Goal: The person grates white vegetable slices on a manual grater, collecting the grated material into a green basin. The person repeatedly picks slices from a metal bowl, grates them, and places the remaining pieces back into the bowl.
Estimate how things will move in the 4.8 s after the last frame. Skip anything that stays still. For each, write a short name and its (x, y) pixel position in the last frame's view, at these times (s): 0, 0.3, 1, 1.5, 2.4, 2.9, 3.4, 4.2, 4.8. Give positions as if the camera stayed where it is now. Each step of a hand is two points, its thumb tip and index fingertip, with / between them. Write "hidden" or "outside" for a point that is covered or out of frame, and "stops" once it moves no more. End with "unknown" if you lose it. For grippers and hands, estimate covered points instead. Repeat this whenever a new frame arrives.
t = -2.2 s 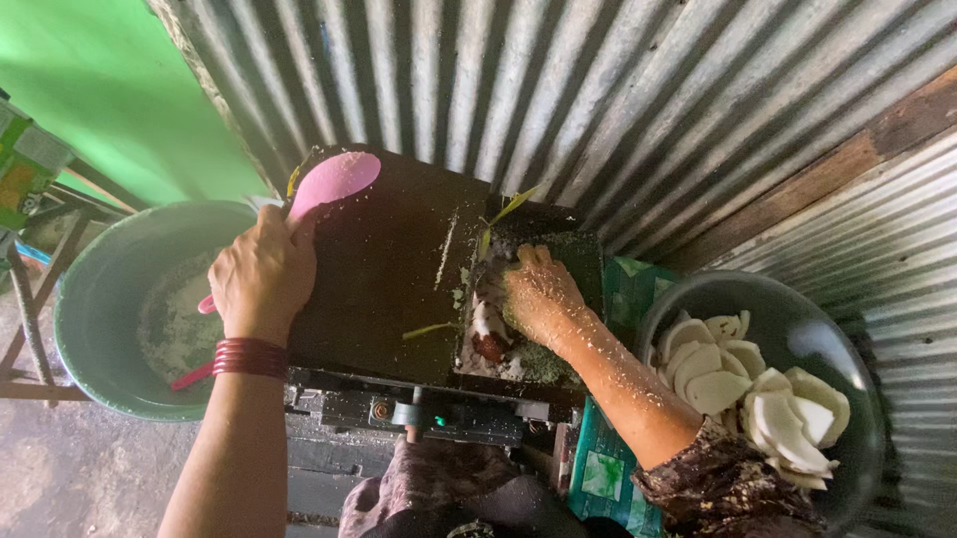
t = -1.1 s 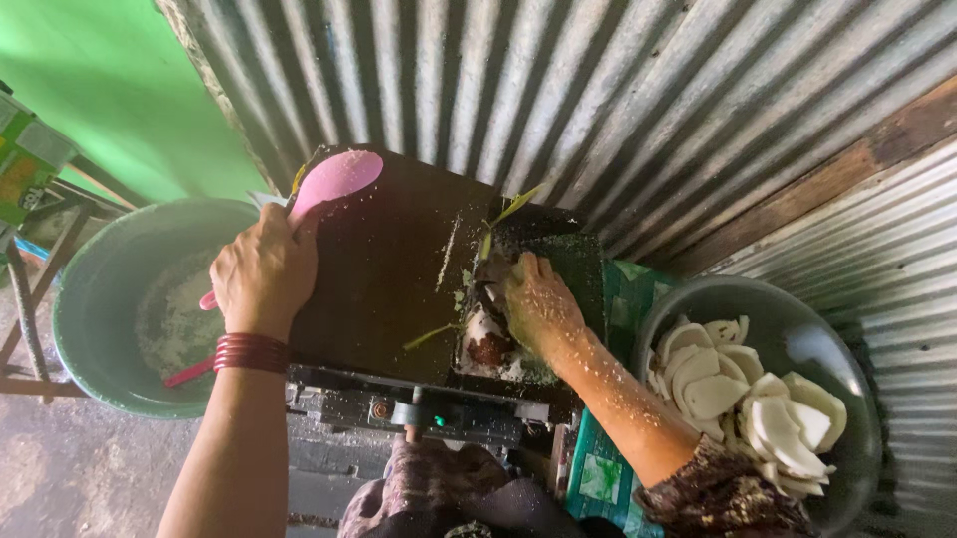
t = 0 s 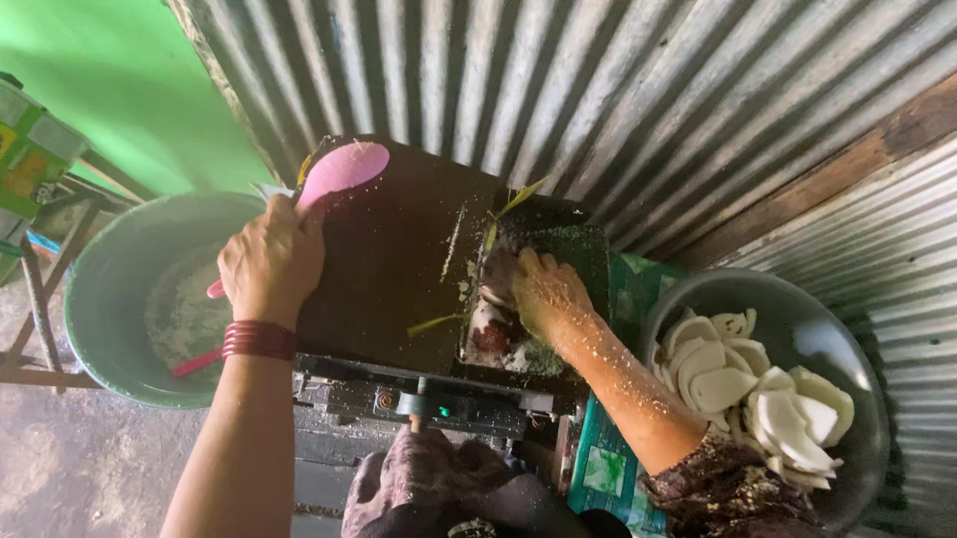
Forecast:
bunch of white coconut slices: (492, 306) (491, 297) (490, 299) (486, 297) (489, 302) (482, 303) (484, 312) (482, 329) (482, 328)
right hand: (527, 292)/(524, 282) (526, 294)/(520, 282) (504, 299)/(495, 288) (510, 301)/(507, 284) (488, 310)/(489, 271) (510, 301)/(501, 276) (493, 323)/(495, 298) (509, 373)/(488, 327) (491, 352)/(478, 334)

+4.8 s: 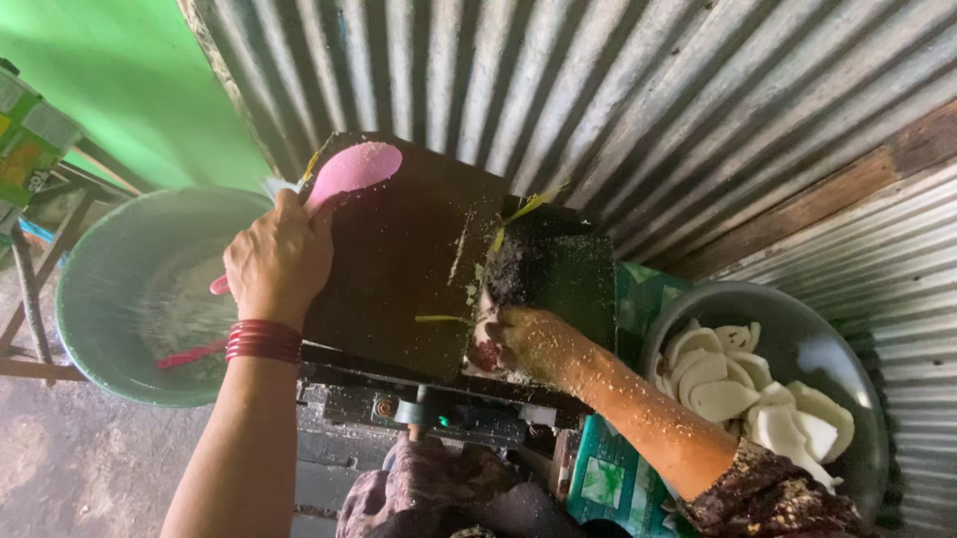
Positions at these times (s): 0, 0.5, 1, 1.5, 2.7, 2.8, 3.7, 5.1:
curved white coconut slice: (783, 436) (783, 436) (783, 436) (783, 436) (554, 296) (512, 312) (490, 319) (492, 332)
right hand: (500, 357)/(487, 338) (496, 353)/(490, 342) (487, 354)/(477, 342) (475, 352)/(479, 329) (585, 302)/(573, 276) (532, 329)/(520, 287) (516, 314)/(496, 291) (509, 347)/(494, 312)

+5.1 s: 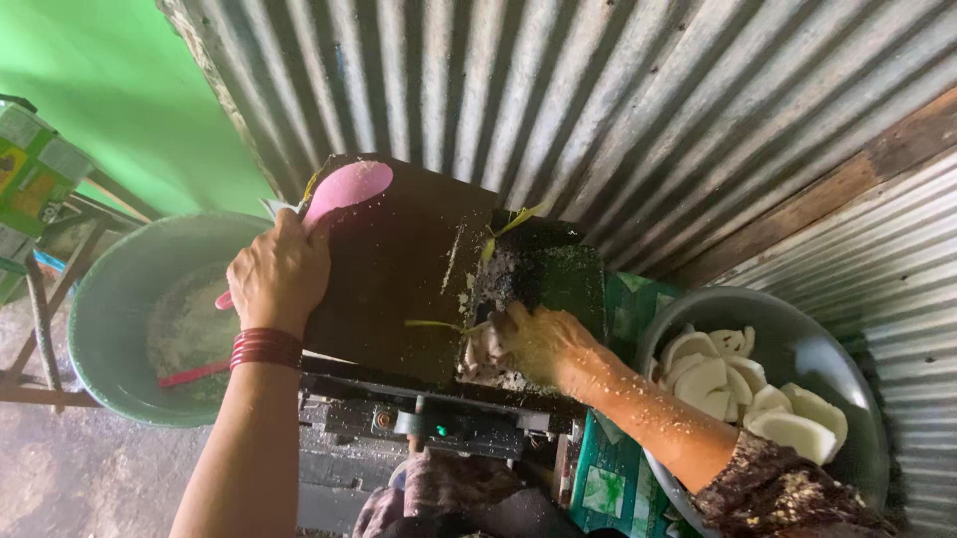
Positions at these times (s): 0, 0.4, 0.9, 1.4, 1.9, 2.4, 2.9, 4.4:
curved white coconut slice: (490, 339) (496, 335) (488, 329) (485, 327) (519, 346) (487, 349) (485, 344) (489, 315)
right hand: (507, 354)/(492, 320) (518, 353)/(507, 327) (497, 337)/(495, 316) (492, 330)/(494, 303) (536, 364)/(512, 331) (494, 366)/(498, 331) (502, 351)/(497, 322) (502, 327)/(503, 306)

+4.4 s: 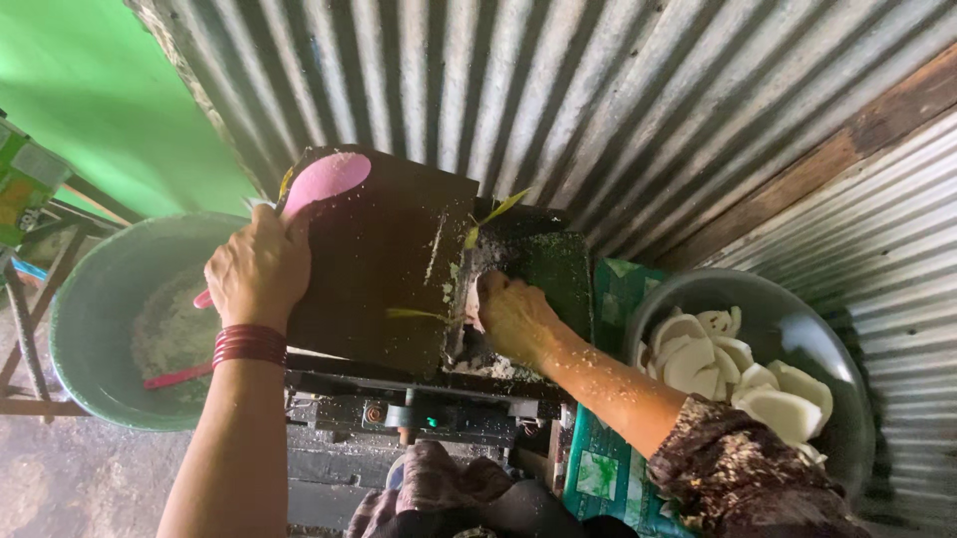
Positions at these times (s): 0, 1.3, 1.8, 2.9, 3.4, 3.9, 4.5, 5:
curved white coconut slice: (477, 303) (476, 328) (478, 330) (473, 318) (468, 322) (468, 322) (468, 322) hidden
stack of white coconut slices: (688, 363) (688, 363) (688, 363) (688, 363) (688, 363) (689, 364) (581, 280) (489, 286)
left hand: (302, 212)/(271, 233) (302, 206)/(273, 224) (307, 213)/(272, 230) (301, 212)/(273, 220) (293, 202)/(269, 210) (300, 199)/(273, 218) (299, 208)/(272, 218) (303, 209)/(277, 227)
right hand: (491, 316)/(492, 294) (494, 345)/(497, 325) (493, 339)/(492, 326) (484, 322)/(488, 311) (677, 300)/(682, 286) (673, 393)/(688, 360) (613, 277)/(598, 251) (499, 310)/(493, 258)

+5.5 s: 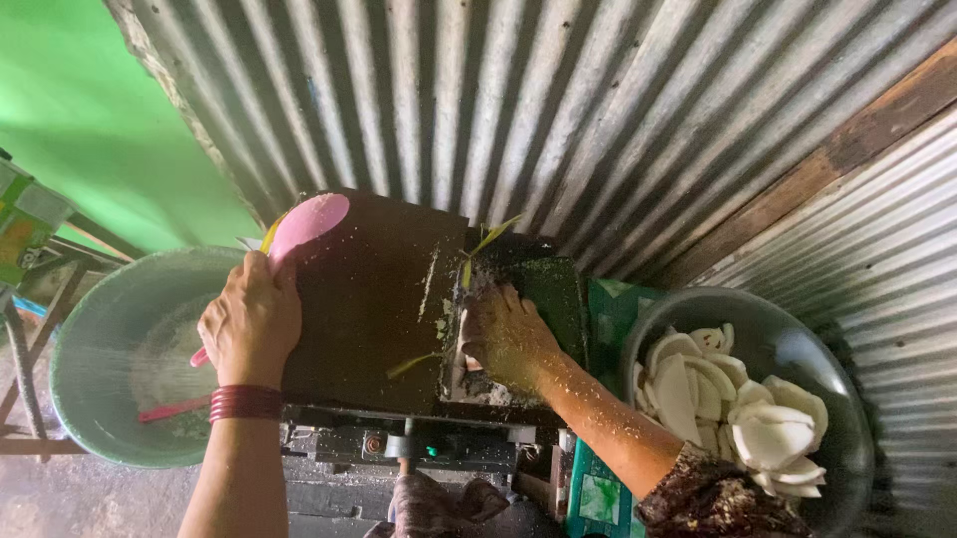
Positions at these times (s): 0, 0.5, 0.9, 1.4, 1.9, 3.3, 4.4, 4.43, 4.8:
right hand: (460, 342)/(476, 300) (467, 353)/(484, 301) (464, 367)/(478, 305) (470, 364)/(485, 301) (472, 362)/(482, 308) (467, 364)/(473, 335) (513, 345)/(505, 325) (512, 344)/(504, 325) (487, 345)/(482, 327)

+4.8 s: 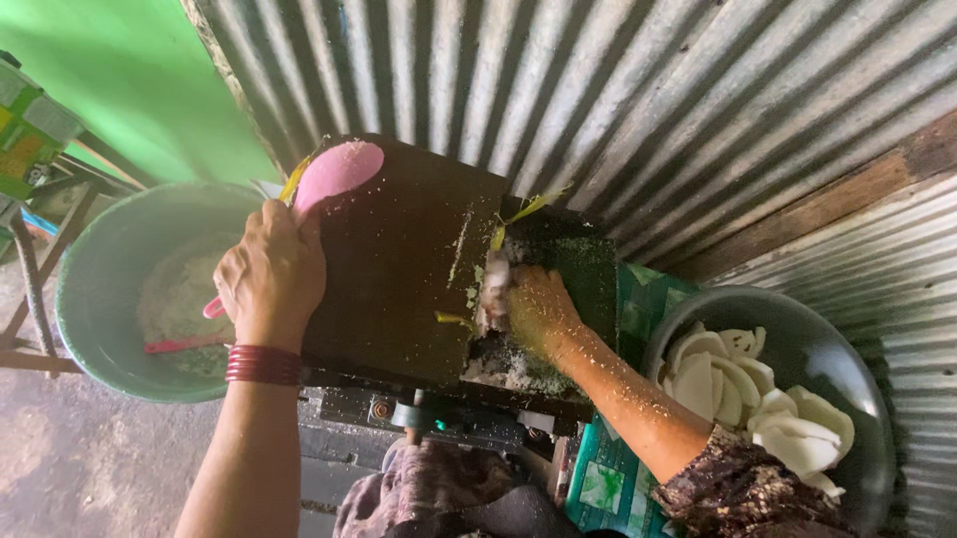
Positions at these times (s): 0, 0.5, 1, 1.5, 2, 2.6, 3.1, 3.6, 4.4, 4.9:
stack of white coconut slices: (495, 293) (493, 295) (497, 316) (493, 318) (491, 320) (489, 315) (491, 308) (482, 317) (482, 317) hidden
rounded white coconut slice: (797, 444) (797, 444) (797, 444) (797, 444) (797, 444) (797, 444) (797, 444) (797, 444) (715, 399) (516, 289)
right hand: (507, 322)/(504, 303) (489, 316)/(491, 302) (519, 312)/(522, 301) (513, 294)/(497, 301) (515, 323)/(518, 312) (506, 322)/(508, 308) (502, 315)/(504, 303) (555, 279)/(560, 261) (713, 409)/(727, 383) (537, 290)/(528, 270)

